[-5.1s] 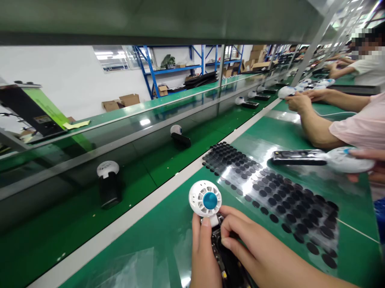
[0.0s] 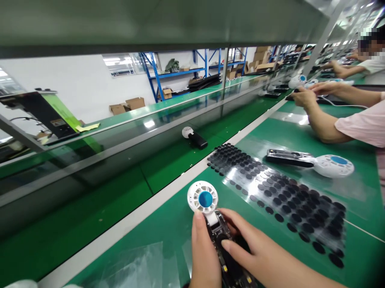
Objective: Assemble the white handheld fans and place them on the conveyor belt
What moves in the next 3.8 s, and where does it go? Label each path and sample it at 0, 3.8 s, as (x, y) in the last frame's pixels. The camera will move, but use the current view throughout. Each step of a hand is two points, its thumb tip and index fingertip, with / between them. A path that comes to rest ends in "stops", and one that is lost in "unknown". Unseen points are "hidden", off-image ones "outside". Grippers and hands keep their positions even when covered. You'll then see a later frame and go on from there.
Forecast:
left hand: (198, 208)/(213, 210) (199, 233)/(201, 223)
right hand: (225, 241)/(215, 212) outside

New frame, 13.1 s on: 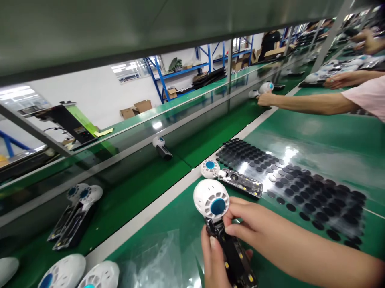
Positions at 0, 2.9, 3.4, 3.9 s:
white handheld fan with blue center: (223, 232) (291, 135) stops
white handheld fan with blue center: hidden (144, 167) (175, 188) (218, 216)
left hand: (209, 231)/(210, 220) (154, 169)/(150, 171) unknown

